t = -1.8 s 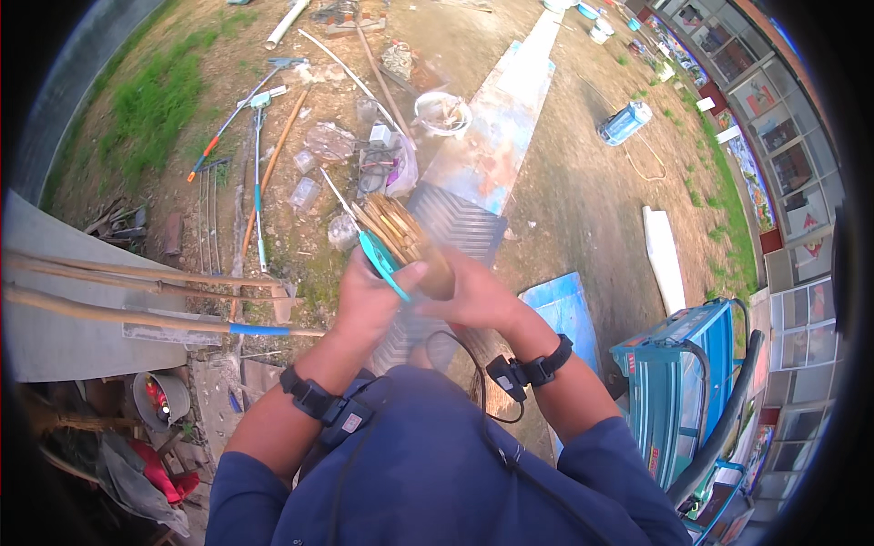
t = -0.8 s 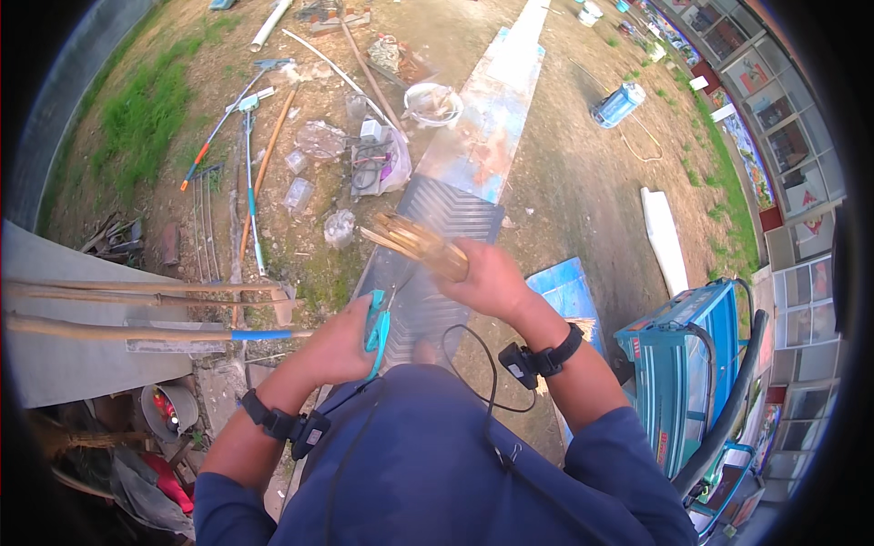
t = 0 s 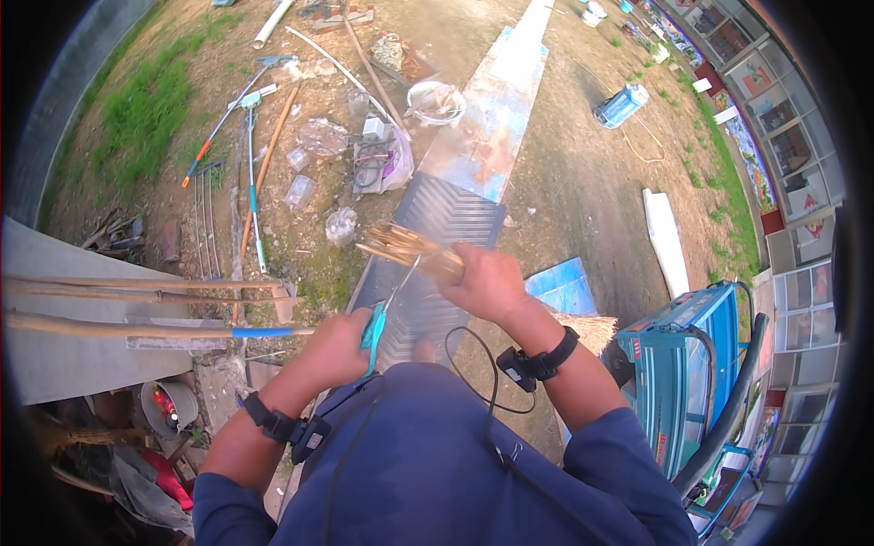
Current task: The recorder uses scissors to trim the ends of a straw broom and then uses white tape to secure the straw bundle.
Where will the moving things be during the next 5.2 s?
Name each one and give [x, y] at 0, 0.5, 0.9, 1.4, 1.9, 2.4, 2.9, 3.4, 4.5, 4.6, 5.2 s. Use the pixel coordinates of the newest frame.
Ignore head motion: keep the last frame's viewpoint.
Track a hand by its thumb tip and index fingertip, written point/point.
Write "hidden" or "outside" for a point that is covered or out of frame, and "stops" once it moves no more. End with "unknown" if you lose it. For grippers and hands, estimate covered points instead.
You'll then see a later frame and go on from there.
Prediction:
left hand: [372, 341]/[366, 328] [371, 346]/[368, 327] [375, 351]/[374, 318] [377, 358]/[371, 342] [379, 360]/[377, 340] [376, 356]/[369, 342] [374, 349]/[370, 341] [370, 352]/[366, 338] [373, 359]/[369, 346] [373, 358]/[369, 345] [367, 351]/[363, 339]

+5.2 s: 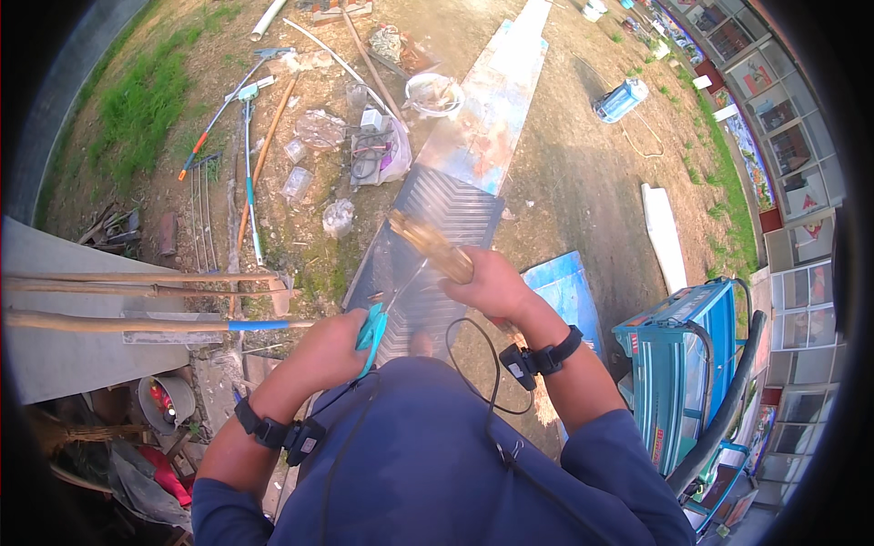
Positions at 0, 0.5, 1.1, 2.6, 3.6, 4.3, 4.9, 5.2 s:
left hand: [364, 343]/[360, 332] [368, 340]/[361, 331] [362, 343]/[355, 331] [367, 342]/[357, 336] [359, 333]/[349, 312] [365, 335]/[354, 318] [362, 328]/[362, 294] [362, 324]/[361, 299]
right hand: [447, 284]/[452, 266] [447, 277]/[454, 261] [448, 283]/[450, 267] [440, 293]/[441, 274] [439, 296]/[439, 277] [441, 288]/[444, 270] [465, 291]/[459, 279] [464, 296]/[454, 282]

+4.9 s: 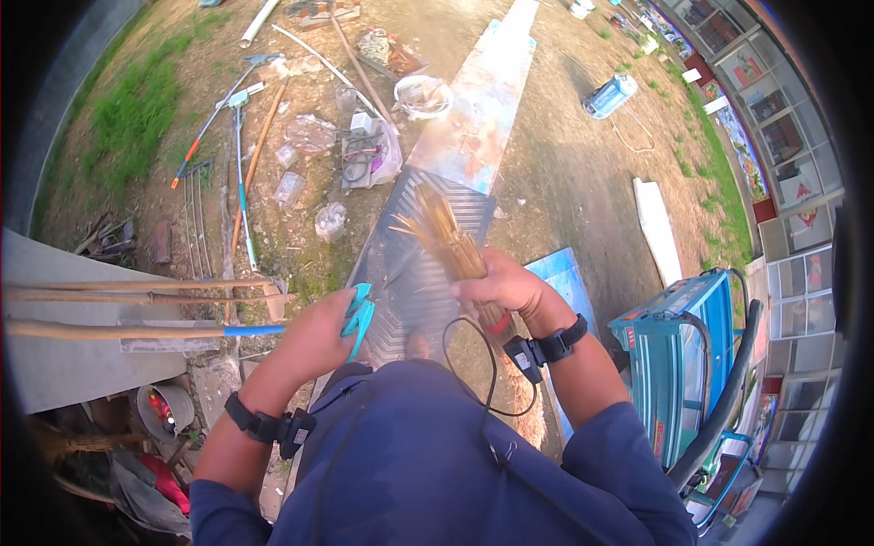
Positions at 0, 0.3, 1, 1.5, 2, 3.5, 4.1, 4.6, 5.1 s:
straw broom: [475, 280] [476, 281] [472, 282] [470, 282] [467, 279] [455, 276] [423, 272] [467, 257] [483, 265]
teal-handled scissors: [370, 299] [371, 298] [361, 302] [369, 303] [365, 300] [330, 253] [316, 236] [351, 290] [363, 295]
left hand: [354, 328]/[354, 294] [354, 324]/[352, 299] [347, 330]/[345, 315] [357, 332]/[349, 310] [350, 330]/[338, 319] [392, 264]/[377, 244] [382, 259]/[368, 234] [359, 330]/[345, 312] [366, 334]/[346, 312]
right hand: [455, 287]/[449, 276] [454, 292]/[444, 279] [449, 295]/[440, 283] [439, 290]/[436, 266] [436, 284]/[438, 264] [399, 278]/[422, 249] [396, 293]/[392, 232] [429, 253]/[442, 230] [440, 254]/[449, 230]

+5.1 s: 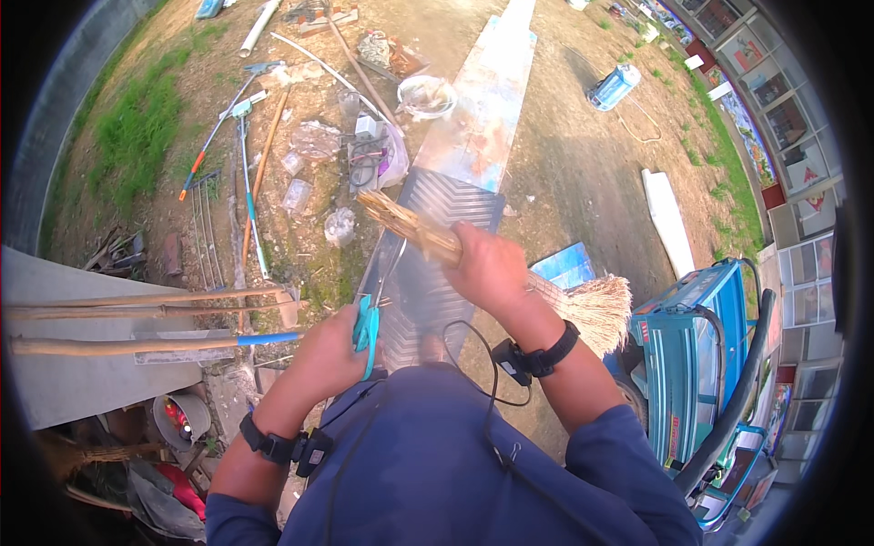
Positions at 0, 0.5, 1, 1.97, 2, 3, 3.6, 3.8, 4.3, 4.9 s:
straw broom: [492, 269] [496, 271] [490, 270] [499, 279] [499, 279] [504, 284] [504, 286] [504, 283] [496, 283] [494, 286]
teal-handled scissors: [373, 303] [372, 303] [364, 307] [374, 307] [374, 307] [368, 299] [367, 295] [343, 295] [376, 309] [372, 314]
left hand: [377, 342]/[357, 320] [372, 339]/[357, 328] [370, 341]/[355, 330] [374, 341]/[355, 334] [374, 341]/[356, 334] [367, 333]/[350, 322] [361, 321]/[346, 315] [359, 327]/[342, 320] [375, 352]/[370, 326] [378, 344]/[363, 340]
right hand: [448, 260]/[456, 235] [454, 259]/[460, 238] [450, 263]/[461, 242] [448, 265]/[453, 255] [448, 265]/[453, 255] [449, 270]/[451, 258] [447, 271]/[447, 260] [452, 270]/[454, 257] [449, 280]/[452, 262] [449, 280]/[453, 263]

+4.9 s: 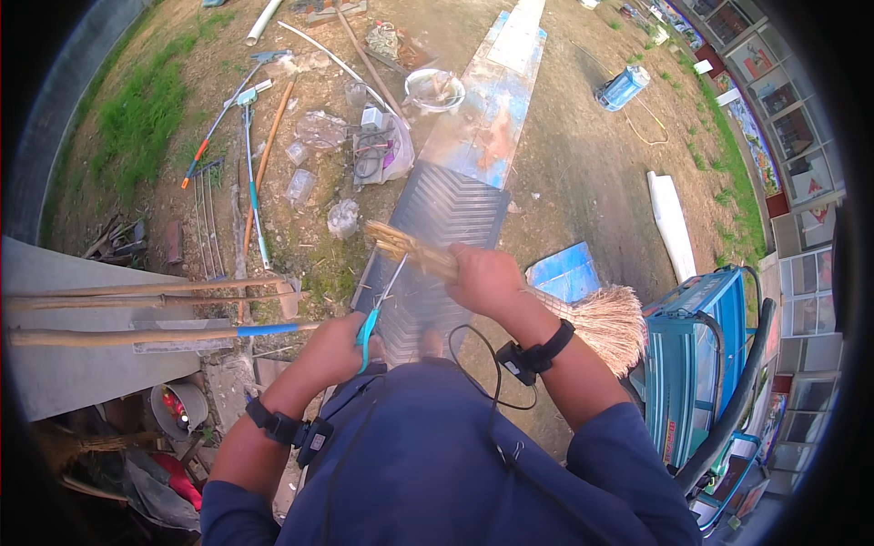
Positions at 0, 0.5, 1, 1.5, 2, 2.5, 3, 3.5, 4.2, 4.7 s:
straw broom: [500, 285] [497, 292] [490, 301] [482, 303] [490, 299] [493, 304] [486, 310] [486, 318] [484, 305] [492, 321]
teal-handled scissors: [376, 310] [374, 314] [368, 318] [368, 316] [378, 311] [380, 309] [375, 315] [375, 320] [351, 316] [415, 289]
left hand: [381, 340]/[366, 335] [372, 342]/[363, 331] [365, 342]/[352, 338] [356, 342]/[350, 328] [376, 347]/[374, 326] [386, 347]/[384, 324] [375, 340]/[364, 328] [374, 342]/[360, 331] [359, 349]/[359, 317] [403, 297]/[387, 271]
right hand: [455, 278]/[459, 261] [451, 288]/[454, 270] [446, 295]/[449, 279] [445, 305]/[443, 288] [449, 292]/[455, 275] [448, 298]/[452, 283] [443, 310]/[444, 288] [443, 316]/[443, 298] [449, 303]/[448, 282] [438, 321]/[435, 301]

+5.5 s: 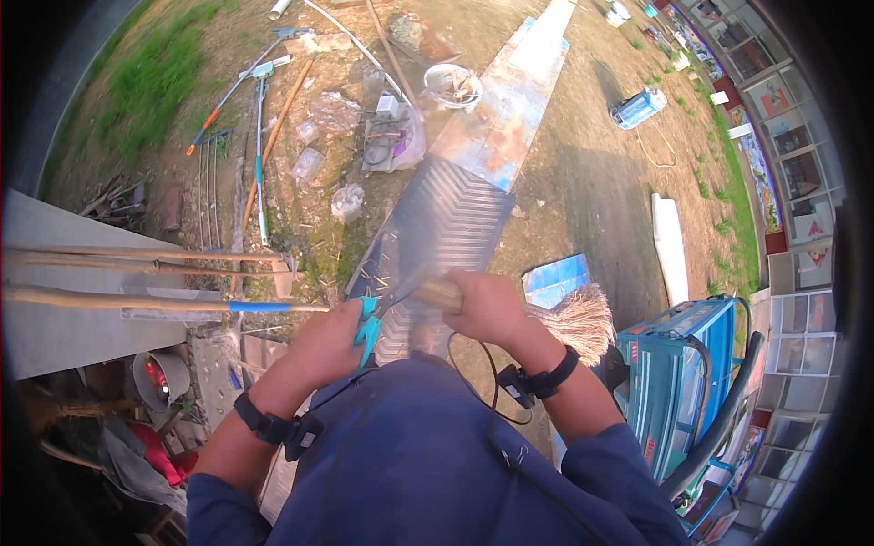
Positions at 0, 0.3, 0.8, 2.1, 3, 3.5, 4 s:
straw broom: [498, 307] [507, 301] [487, 275] [336, 311] [178, 449] [167, 433] [189, 449]
teal-handled scissors: [378, 311] [369, 312] [334, 305] [331, 486] [322, 527] [239, 517] [152, 469]
left hand: [367, 332]/[358, 314] [357, 333]/[349, 321] [341, 343]/[335, 322] [342, 481]/[348, 484] [322, 525]/[331, 522] [240, 516]/[249, 517] [158, 474]/[157, 480]
right hand: [450, 307]/[449, 283] [453, 303]/[452, 280] [462, 267]/[460, 242] [329, 295]/[313, 264] [161, 443]/[147, 421] [156, 430]/[148, 407] [173, 444]/[172, 415]

